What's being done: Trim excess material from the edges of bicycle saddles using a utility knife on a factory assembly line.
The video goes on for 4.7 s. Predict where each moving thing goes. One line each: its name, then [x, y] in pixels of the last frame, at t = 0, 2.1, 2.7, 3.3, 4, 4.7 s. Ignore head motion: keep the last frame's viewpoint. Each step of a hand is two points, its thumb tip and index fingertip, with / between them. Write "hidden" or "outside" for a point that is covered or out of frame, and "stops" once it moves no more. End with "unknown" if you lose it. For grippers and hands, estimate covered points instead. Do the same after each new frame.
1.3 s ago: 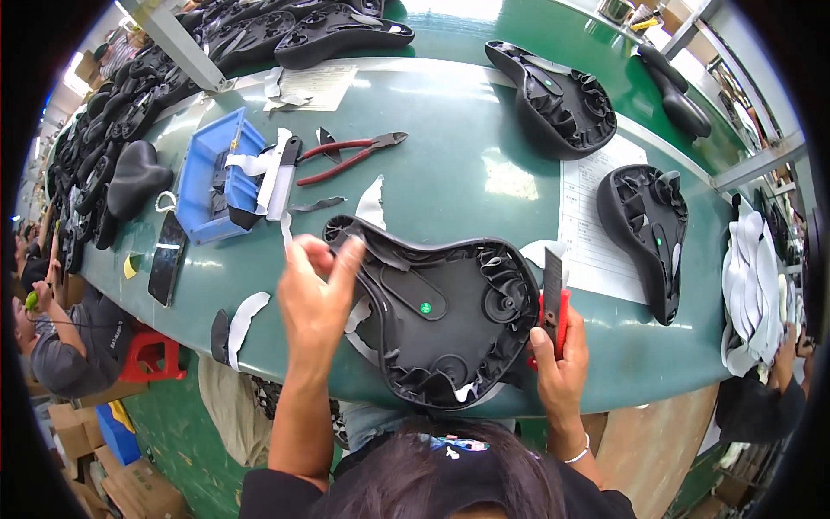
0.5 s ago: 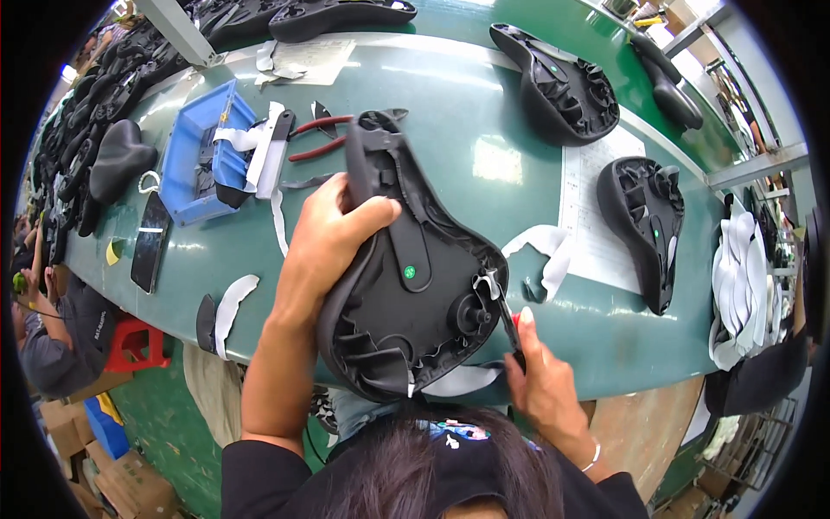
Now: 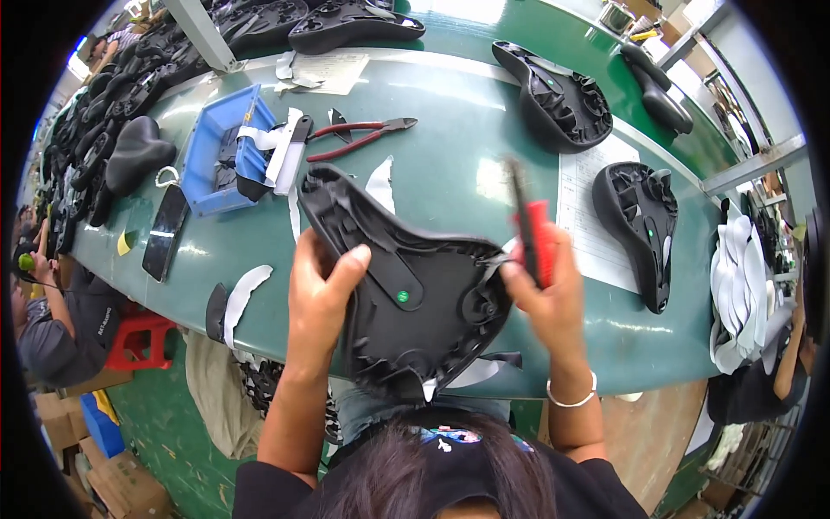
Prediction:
red utility knife: [532, 236] [539, 318] [533, 383] [643, 238] [490, 318] [541, 278]
black bicycle saddle: [412, 296] [453, 345] [466, 341] [421, 43] outside outside
black bicycle saddle: [560, 101] [560, 101] [560, 101] [560, 101] [460, 225] [421, 259]
black and white trim strip: [498, 262] [456, 276] [376, 223] [398, 270] [398, 270] hidden
left hand: [359, 257]/[336, 232] [417, 250]/[404, 238] [170, 194]/[217, 216] [406, 135]/[407, 129] [404, 170]/[408, 174] [437, 184]/[432, 190]
right hand: [514, 266]/[534, 225] [569, 358]/[553, 317] [521, 425]/[536, 385] [614, 235]/[626, 215] [486, 336]/[479, 310] [544, 304]/[523, 263]

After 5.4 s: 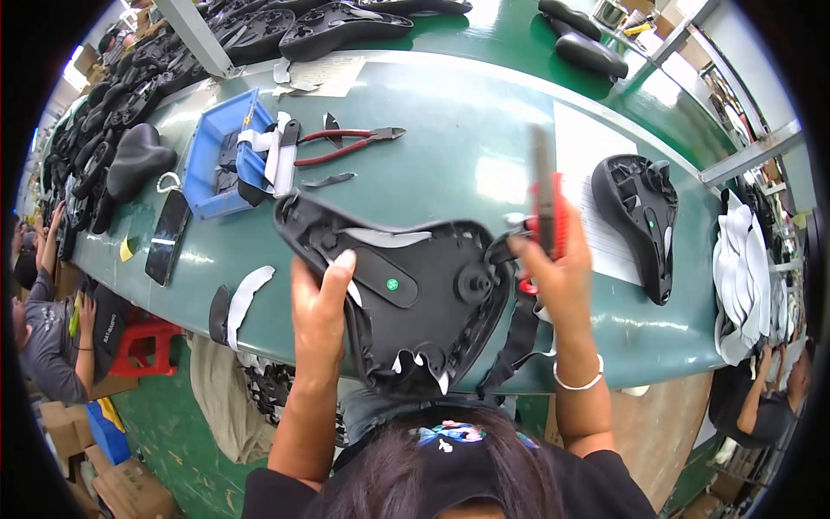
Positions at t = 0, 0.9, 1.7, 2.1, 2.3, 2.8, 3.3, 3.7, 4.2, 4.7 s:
red utility knife: [547, 221] [520, 297] [529, 270] [523, 273] [528, 252] [559, 321] [549, 377] [579, 305] [571, 55] [524, 46]
black bicycle saddle: [409, 292] [441, 291] [442, 273] [427, 272] [468, 334] [469, 343] [475, 339] [461, 330] outside [394, 12]
black bicycle saddle: [590, 54] [590, 54] [590, 54] [590, 54] [590, 54] [590, 54] [590, 54] [590, 54] [590, 54] [467, 13]
black and white trim strip: [506, 244] [398, 179] [454, 223] [433, 208] [385, 297] [471, 274] [403, 205] [414, 184] stops
left hand: [351, 259]/[328, 241] [451, 200]/[468, 218] [448, 212]/[440, 191] [396, 159]/[414, 175] [395, 275]/[442, 291] [455, 278]/[441, 251] [229, 146]/[264, 162] [445, 253]/[432, 251] [507, 199]/[495, 208] [451, 123]/[462, 130]
right hand: [526, 239]/[550, 194] [527, 330]/[527, 277] [538, 293]/[530, 250] [552, 296]/[539, 253] [549, 262]/[517, 242] [583, 349]/[565, 310] [540, 410]/[556, 365] [568, 319]/[579, 297] [554, 49]/[561, 43] [514, 64]/[520, 51]

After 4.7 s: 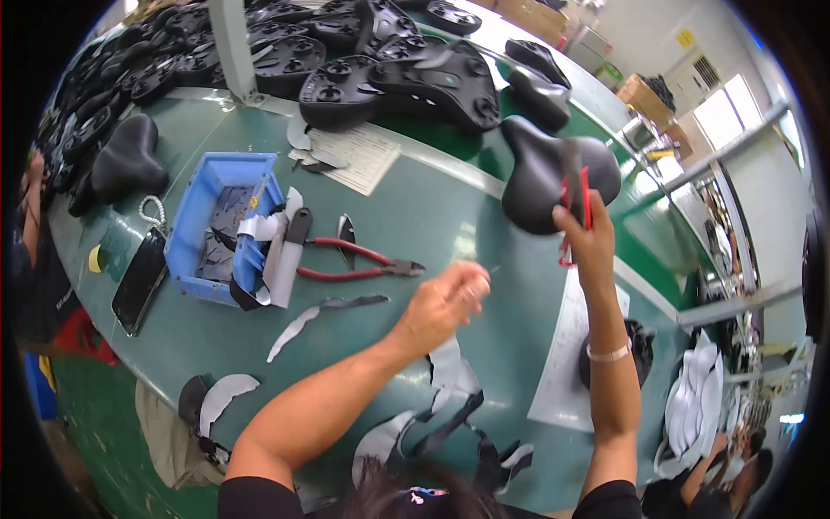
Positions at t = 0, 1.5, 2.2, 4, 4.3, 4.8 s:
red utility knife: [575, 201] [524, 402] [493, 442] [520, 469] [511, 472] [524, 493]
black bicycle saddle: [551, 179] [414, 455] [419, 459] [434, 473] [429, 482] [420, 464]
black and white trim strip: hidden [491, 412] [454, 368] [331, 440] [498, 434] [410, 295]
left hand: [481, 282]/[486, 280] [366, 427]/[337, 358] [490, 394]/[472, 411] [447, 445]/[428, 399] [526, 416]/[523, 416] [419, 370]/[407, 334]
right hand: [559, 218]/[568, 203] [507, 422]/[542, 387] [488, 471]/[501, 442] [531, 494]/[528, 465] [519, 504]/[524, 475] [492, 507]/[532, 473]

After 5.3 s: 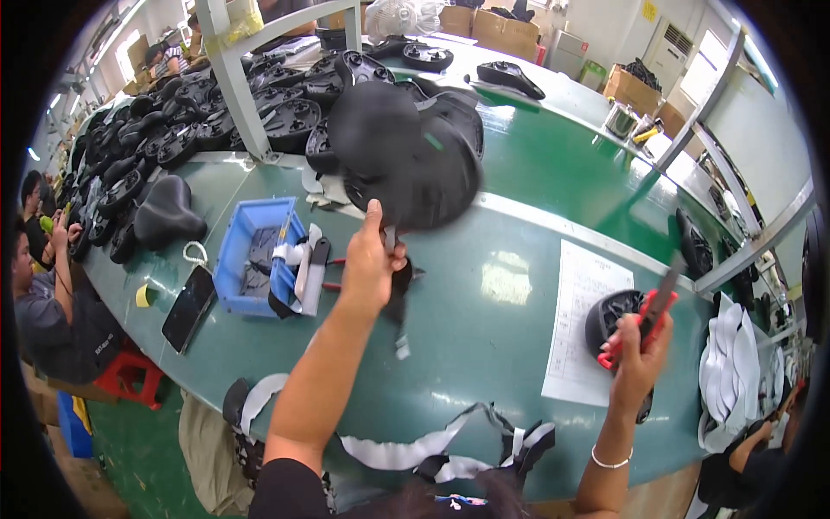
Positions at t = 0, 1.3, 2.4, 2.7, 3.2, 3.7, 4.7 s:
red utility knife: [648, 315] [484, 92] [535, 415] [531, 404] [543, 439] [512, 379] [523, 402]
black bicycle saddle: [405, 156] [337, 133] stops
black bicycle saddle: hidden [444, 85] [429, 385] [441, 383] [413, 429] [435, 443] [447, 422]
black and white trim strip: hidden hidden hidden [493, 412] [493, 412] [480, 388] [489, 340]
left hand: [383, 209]/[405, 225] [491, 309]/[492, 307] [434, 316]/[422, 306] [463, 321]/[448, 309] [369, 386]/[355, 355] [473, 409]/[482, 383] [491, 368]/[483, 358]
right hand: [631, 317]/[646, 298] [478, 81]/[487, 81] [527, 428]/[539, 396] [531, 425]/[516, 396] [519, 456]/[557, 418] [490, 401]/[515, 354] [529, 426]/[533, 387]

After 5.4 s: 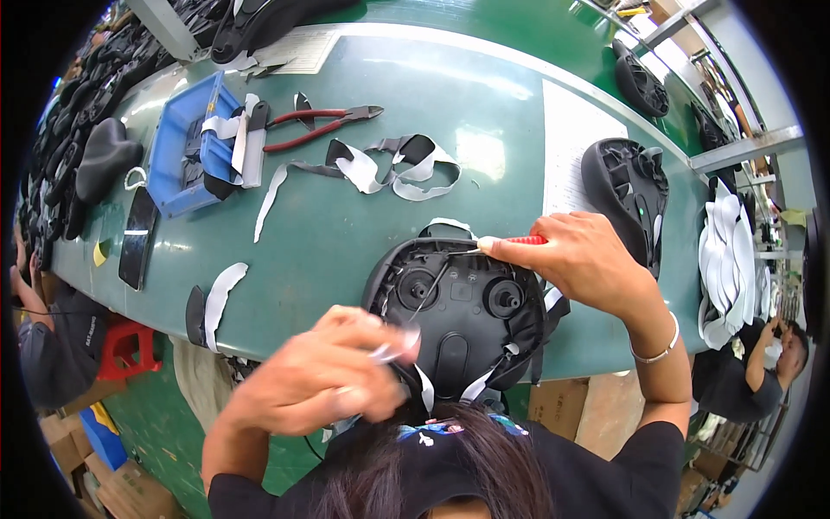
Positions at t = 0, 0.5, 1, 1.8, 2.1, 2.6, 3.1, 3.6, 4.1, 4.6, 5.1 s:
red utility knife: [516, 243] [536, 284] [528, 296] [555, 297] [538, 221] [552, 227] [498, 240] [553, 320] [644, 237] [322, 273] [287, 279]
black bicycle saddle: [454, 318] [446, 324] [431, 330] [430, 326] [414, 295] [415, 300] [415, 300] [415, 300] [366, 11] outside outside
red-handled cutting pliers: [327, 123] [327, 123] [327, 123] [327, 123] [327, 123] [327, 123] [327, 123] [327, 123] [327, 123] [327, 123] [396, 164]
black and white trim strip: [421, 305] [475, 279] [270, 166] [287, 170] [287, 170] [287, 170] [287, 170] hidden hidden hidden hidden
left hand: [372, 398]/[367, 417] [437, 256]/[430, 223] [132, 111]/[169, 116] [414, 256]/[409, 244] [357, 236]/[357, 225] [475, 236]/[446, 227] [455, 220]/[441, 242] [317, 115]/[342, 114] [345, 97]/[313, 86] [315, 261]/[336, 238] [280, 260]/[286, 248]
right hand: [532, 254]/[493, 240] [550, 318]/[538, 270] [537, 334]/[520, 283] [528, 335]/[545, 268] [501, 233]/[515, 180] [551, 256]/[553, 194] [544, 283]/[515, 230] [528, 346]/[560, 288] [623, 241]/[635, 214] [333, 246]/[317, 210] [374, 224]/[391, 200]

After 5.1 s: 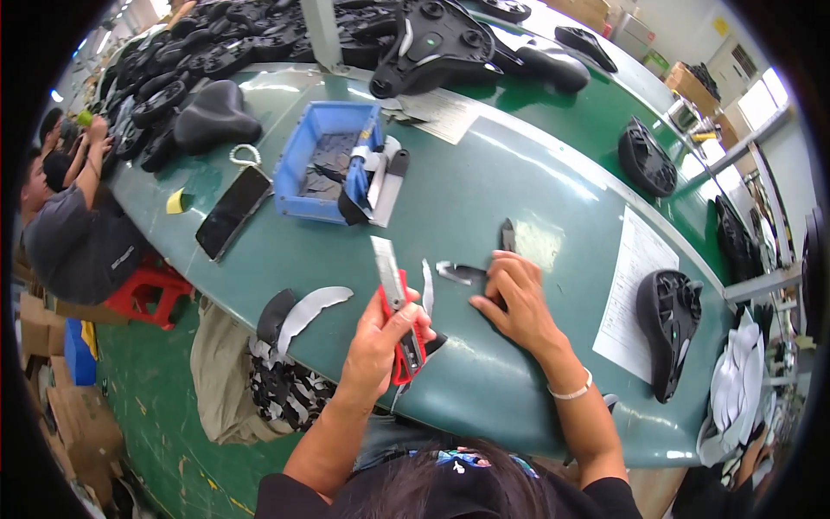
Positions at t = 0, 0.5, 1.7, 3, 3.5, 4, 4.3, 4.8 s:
red utility knife: [401, 318] [464, 338] [426, 326] [612, 154] [539, 378] [570, 331] [536, 381] [603, 307]
black bicycle saddle: [646, 158] [646, 158] [646, 158] [605, 124] [519, 296] [515, 305] [494, 319] [481, 358]
red-handled cutting pliers: [508, 253] [538, 328] [483, 322] [509, 208] stops
left hand: [404, 301]/[405, 291] [478, 357]/[477, 337] [437, 344]/[437, 337] [525, 278]/[521, 276] [481, 243]/[481, 246] [512, 246]/[500, 239] [466, 257]/[462, 252] [416, 304]/[382, 271]
right hand: [478, 296]/[498, 282] [553, 362]/[535, 351] [501, 350]/[494, 374] [604, 144]/[606, 146] [523, 406]/[522, 381] [579, 353]/[569, 324] [525, 410]/[549, 369] [576, 329]/[601, 291]

